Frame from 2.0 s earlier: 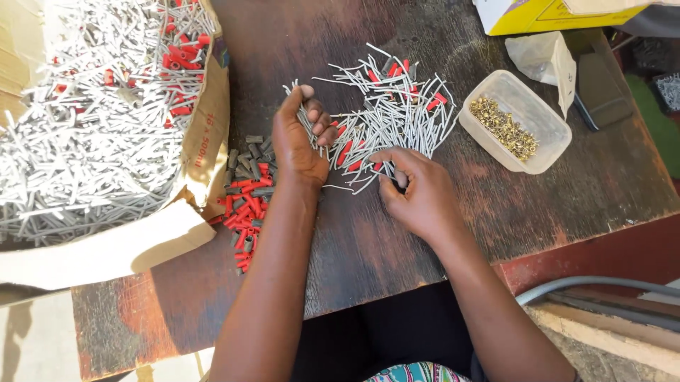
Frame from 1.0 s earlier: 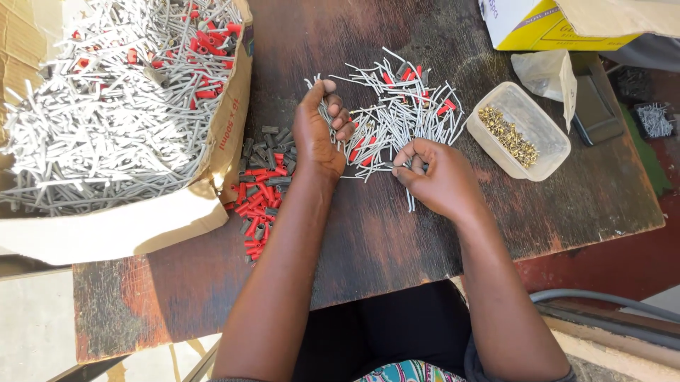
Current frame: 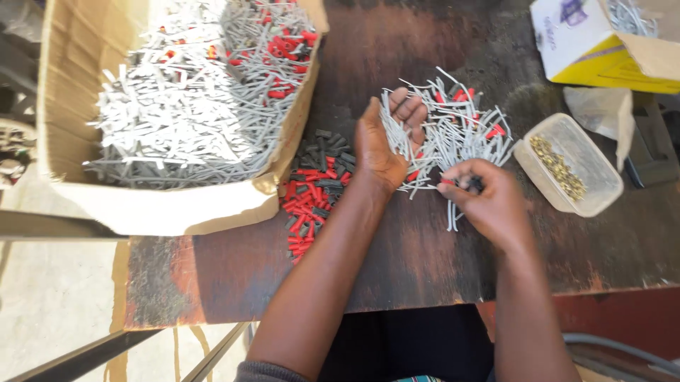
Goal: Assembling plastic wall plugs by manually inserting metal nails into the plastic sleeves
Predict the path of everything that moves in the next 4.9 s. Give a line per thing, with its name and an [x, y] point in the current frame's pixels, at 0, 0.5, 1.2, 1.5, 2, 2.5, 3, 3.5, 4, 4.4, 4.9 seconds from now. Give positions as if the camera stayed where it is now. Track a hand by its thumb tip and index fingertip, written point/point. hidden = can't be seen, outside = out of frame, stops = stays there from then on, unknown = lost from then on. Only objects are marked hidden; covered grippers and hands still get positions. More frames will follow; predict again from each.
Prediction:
bunch of grey wire pieces: [394, 133] [413, 122] [372, 120] [394, 109] [475, 84] hidden hidden hidden hidden hidden hidden
few red and black plastic sleeves: [463, 184] [355, 159] hidden hidden hidden hidden hidden hidden hidden hidden hidden
left hand: [377, 97]/[404, 92] [404, 110]/[424, 112] [355, 97]/[378, 74] [366, 89]/[398, 74] [375, 75]/[417, 50] [355, 87]/[392, 84] [416, 97]/[415, 92] [429, 116]/[427, 109] [429, 116]/[428, 110] [438, 118]/[436, 104] [472, 191]/[452, 117]
right hand: [441, 185]/[446, 180] [356, 163]/[340, 163] [396, 124]/[403, 111] [394, 119]/[391, 119] [480, 72]/[467, 78] unknown

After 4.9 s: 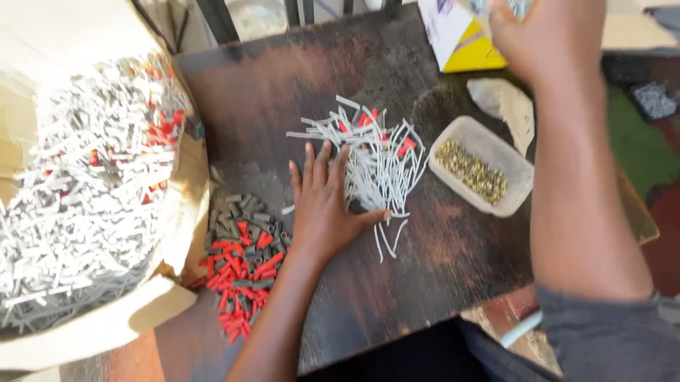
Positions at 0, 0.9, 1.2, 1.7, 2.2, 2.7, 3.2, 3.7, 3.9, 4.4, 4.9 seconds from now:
left hand: [385, 214]/[345, 148] [372, 197]/[346, 151] [371, 194]/[347, 152] [366, 185]/[361, 163] [363, 187]/[340, 151] [320, 150]/[311, 139] [295, 156]/[294, 150] [316, 160]/[313, 148] [343, 174]/[330, 150] [345, 176]/[342, 172] [304, 150]/[312, 144]
right hand: [493, 9]/outside [383, 163]/[385, 152] [373, 147]/[377, 146] [264, 216]/[250, 202] [316, 137]/[315, 120] [335, 145]/[333, 122] [372, 135]/[368, 125] [374, 162]/[372, 161] [379, 155]/[376, 153] [362, 188]/[366, 168] [367, 178]/[364, 177]

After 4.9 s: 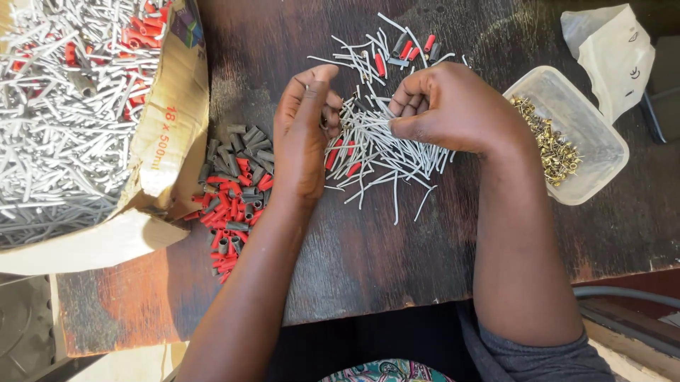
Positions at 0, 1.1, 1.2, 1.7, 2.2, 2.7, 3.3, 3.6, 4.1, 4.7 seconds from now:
bunch of grey wire pieces: hidden [350, 119] [342, 123] [283, 115] [291, 116] [310, 124] [344, 122] [338, 117] [332, 116] [340, 117]
left hand: [321, 78]/[333, 73] [313, 82]/[363, 77] [315, 82]/[349, 88] [259, 72]/[273, 98] [265, 70]/[276, 103] [284, 78]/[303, 91] [333, 84]/[373, 66] [312, 80]/[355, 65] [299, 78]/[330, 83] [300, 79]/[339, 82]
right hand: [397, 128]/[394, 126] [379, 90]/[366, 75] [390, 74]/[382, 65] [362, 165]/[355, 110] [361, 160]/[355, 125] [385, 123]/[392, 115] [355, 99]/[351, 97] [374, 96]/[345, 87] [359, 103]/[347, 99] [367, 90]/[363, 93]

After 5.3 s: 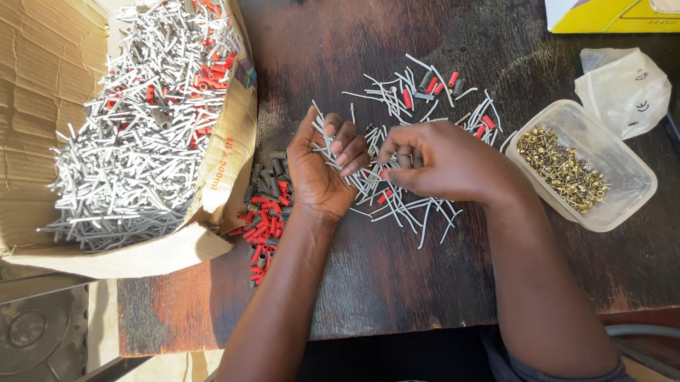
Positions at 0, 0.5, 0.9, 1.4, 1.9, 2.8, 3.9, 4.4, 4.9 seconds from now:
bunch of grey wire pieces: [331, 144] [334, 150] [343, 149] [335, 151] [340, 149] [375, 158] [369, 154] stops
left hand: [314, 108]/[329, 133] [307, 111]/[326, 123] [316, 113]/[337, 120] [312, 118]/[328, 127] [307, 118]/[334, 119] [355, 119]/[400, 112] [349, 117]/[389, 105] stops
right hand: [390, 170]/[388, 166] [397, 188]/[401, 183] [406, 149]/[408, 149] [402, 181]/[420, 156] [399, 178]/[412, 173] [382, 141]/[373, 136] [404, 138]/[389, 138] [403, 141]/[395, 141] [413, 140]/[407, 143]

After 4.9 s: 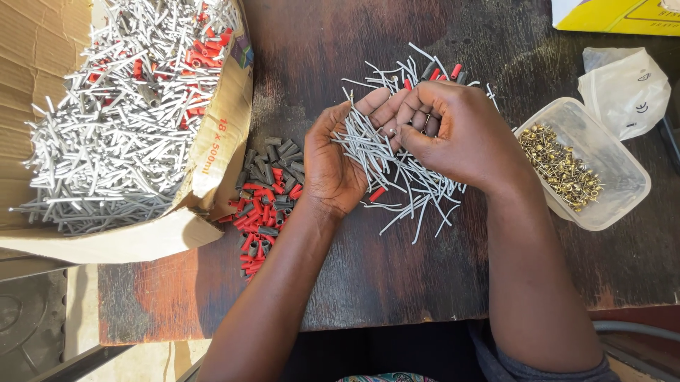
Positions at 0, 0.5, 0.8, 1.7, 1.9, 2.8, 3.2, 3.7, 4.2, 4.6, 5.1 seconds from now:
bunch of grey wire pieces: [365, 143] [366, 147] [352, 147] outside hidden hidden hidden hidden hidden hidden hidden
bunch of grey wire pieces: hidden hidden hidden hidden hidden [482, 175] [462, 178] [482, 243] [454, 251] [462, 257] [458, 253]
left hand: [348, 104]/[388, 90] [354, 107]/[382, 107] [345, 107]/[354, 118] outside outside [402, 257]/[405, 245] [393, 250]/[396, 235] [405, 271]/[404, 255] [419, 278]/[410, 260] [414, 271]/[412, 255] [420, 278]/[417, 270]
right hand: [416, 132]/[409, 135] [406, 89]/[400, 83] [431, 52]/[390, 77] outside outside [529, 229]/[539, 201] [451, 179]/[457, 161] [468, 234]/[468, 230] [447, 245]/[442, 239] [443, 248]/[444, 248] [421, 270]/[426, 273]

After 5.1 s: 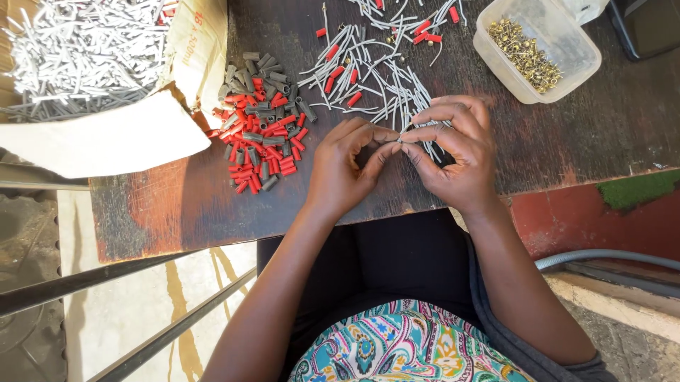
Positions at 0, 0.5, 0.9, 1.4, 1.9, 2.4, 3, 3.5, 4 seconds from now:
bunch of grey wire pieces: [427, 133] [427, 133] [427, 133] [427, 133] [427, 133] [446, 111] [402, 118] [349, 131] [360, 146]
small metal piece: [399, 139] [342, 123] [313, 134] [321, 133] [356, 142] hidden hidden hidden hidden
left hand: [400, 145]/[397, 140] [337, 126]/[344, 126] [311, 133]/[324, 135] [316, 132]/[326, 137] [355, 144]/[353, 145] [344, 137]/[352, 122] [372, 114]/[403, 101] [331, 114]/[350, 109] [343, 122]/[366, 116]
right hand: [400, 140]/[404, 139] [420, 126]/[432, 111] [420, 124]/[434, 110] [422, 123]/[434, 109] [443, 137]/[464, 104] [436, 122]/[448, 112] [399, 134]/[403, 116] [416, 147]/[409, 125] [402, 172]/[404, 169]

